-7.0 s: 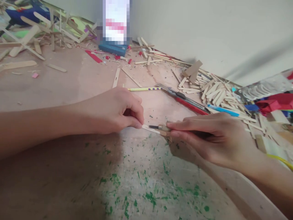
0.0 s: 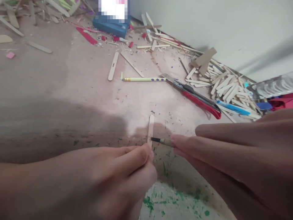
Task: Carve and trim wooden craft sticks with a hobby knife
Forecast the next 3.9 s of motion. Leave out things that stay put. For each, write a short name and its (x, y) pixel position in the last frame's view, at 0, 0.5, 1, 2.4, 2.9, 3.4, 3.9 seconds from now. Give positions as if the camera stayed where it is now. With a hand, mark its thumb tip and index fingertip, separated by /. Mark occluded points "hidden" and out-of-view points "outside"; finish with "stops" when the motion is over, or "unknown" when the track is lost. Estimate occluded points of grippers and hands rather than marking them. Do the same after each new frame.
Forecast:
left hand: (126, 197)/(137, 188) (126, 189)/(135, 185) (144, 190)/(127, 187) (137, 189)/(135, 181) (129, 195)/(130, 184) (133, 190)/(132, 184) (132, 188)/(134, 186)

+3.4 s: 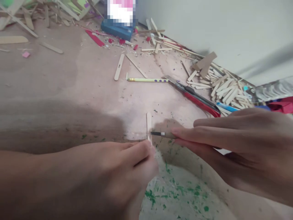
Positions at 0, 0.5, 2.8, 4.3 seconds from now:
wooden-handled hobby knife: hidden (169, 134) (155, 139) (156, 136)
flat wooden craft stick: (149, 130) (149, 130) (139, 129) (139, 127)
left hand: (135, 185)/(135, 180) (134, 183)/(136, 181) (144, 175)/(138, 169) (139, 172)/(141, 162)

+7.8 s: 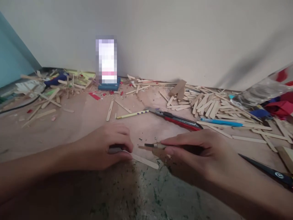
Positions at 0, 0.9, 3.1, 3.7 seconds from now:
wooden-handled hobby knife: (161, 147) (152, 157) (154, 158) (158, 159)
left hand: (135, 155)/(129, 157) (132, 151)/(131, 161) (129, 147)/(129, 159) (129, 148)/(130, 159)
right hand: (160, 145)/(157, 153) (161, 162)/(142, 150) (160, 162)/(151, 155) (162, 160)/(149, 158)

